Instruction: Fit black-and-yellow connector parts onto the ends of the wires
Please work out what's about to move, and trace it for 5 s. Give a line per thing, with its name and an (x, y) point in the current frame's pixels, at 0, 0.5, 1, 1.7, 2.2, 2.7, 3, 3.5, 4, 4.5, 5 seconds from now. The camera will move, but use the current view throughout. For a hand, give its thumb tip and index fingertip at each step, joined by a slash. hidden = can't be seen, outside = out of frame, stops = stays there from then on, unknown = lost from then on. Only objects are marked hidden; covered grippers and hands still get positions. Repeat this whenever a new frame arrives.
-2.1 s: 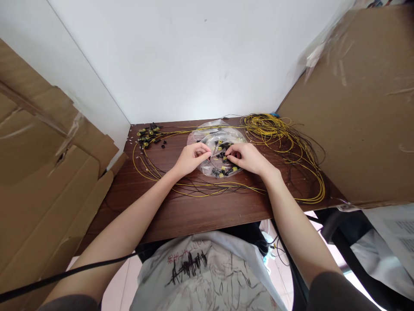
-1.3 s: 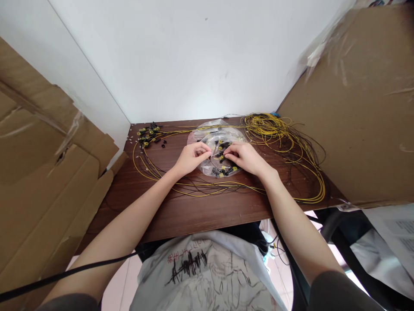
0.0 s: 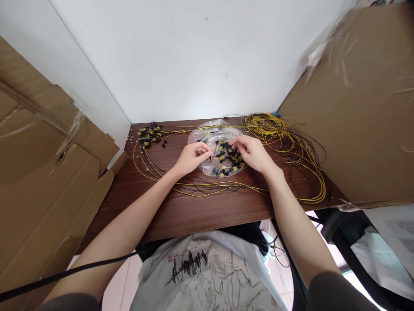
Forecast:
right hand: (238, 145)/(228, 146) (244, 146)/(236, 145) (240, 158)/(232, 157) (239, 156)/(233, 156) (236, 151)/(232, 152) (229, 150)/(225, 148) (224, 150)/(221, 149) (212, 157)/(214, 155) (212, 155)/(214, 153) (213, 154)/(212, 153) (215, 153)/(210, 153)

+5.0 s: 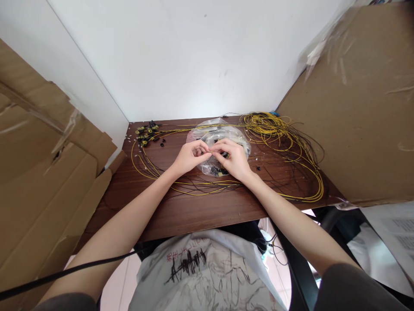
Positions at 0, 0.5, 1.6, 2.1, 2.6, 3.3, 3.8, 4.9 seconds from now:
right hand: (214, 152)/(208, 152) (214, 152)/(210, 152) (214, 154)/(210, 153) (214, 154)/(209, 153) (216, 149)/(215, 146) (213, 153)/(209, 152) stops

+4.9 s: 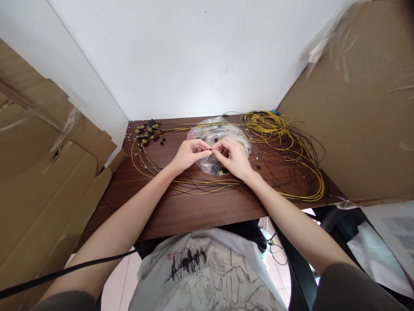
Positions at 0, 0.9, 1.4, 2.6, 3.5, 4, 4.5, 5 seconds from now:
right hand: (214, 150)/(213, 152) (213, 152)/(212, 151) (211, 154)/(211, 154) (209, 156)/(215, 154) (208, 156)/(208, 155) (208, 156)/(210, 154) (208, 155)/(210, 153) (219, 150)/(218, 145)

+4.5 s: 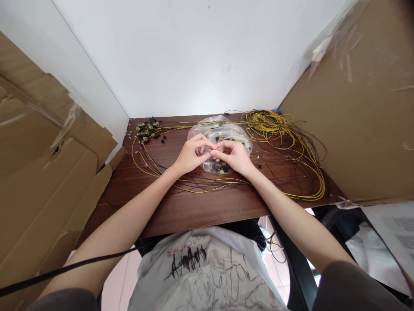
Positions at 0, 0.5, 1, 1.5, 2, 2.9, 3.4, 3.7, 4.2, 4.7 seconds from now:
right hand: (210, 154)/(211, 151) (220, 149)/(219, 143) (224, 150)/(219, 151) (225, 150)/(221, 151) (221, 151)/(219, 151) (219, 152)/(214, 152) (215, 149)/(213, 147) stops

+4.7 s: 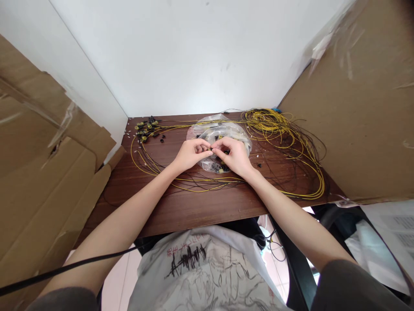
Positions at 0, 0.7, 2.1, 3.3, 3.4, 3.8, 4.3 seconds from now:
right hand: (214, 150)/(211, 149) (211, 151)/(209, 147) (216, 149)/(210, 149) (214, 150)/(213, 151) (214, 150)/(213, 151) (216, 140)/(213, 146) (215, 143)/(206, 150)

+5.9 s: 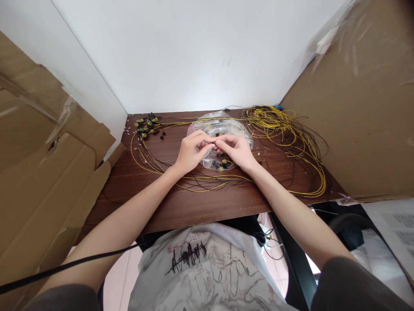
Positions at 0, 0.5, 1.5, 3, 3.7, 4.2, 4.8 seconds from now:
thin black wire: (217, 183) (216, 184) (216, 184) (215, 180) (229, 103) (225, 119) (225, 120)
small black-and-yellow connector: (214, 143) (212, 143) (212, 144) (196, 135) hidden hidden hidden
left hand: (215, 145)/(217, 142) (215, 145)/(220, 141) (214, 146)/(220, 143) (197, 133)/(202, 126) (157, 119)/(161, 115) (161, 127)/(164, 124) (155, 128)/(156, 125)
right hand: (214, 142)/(211, 143) (212, 145)/(210, 143) (212, 148)/(212, 142) (200, 138)/(193, 127) (300, 95)/(284, 96) (288, 122)/(281, 121) (282, 118)/(277, 117)

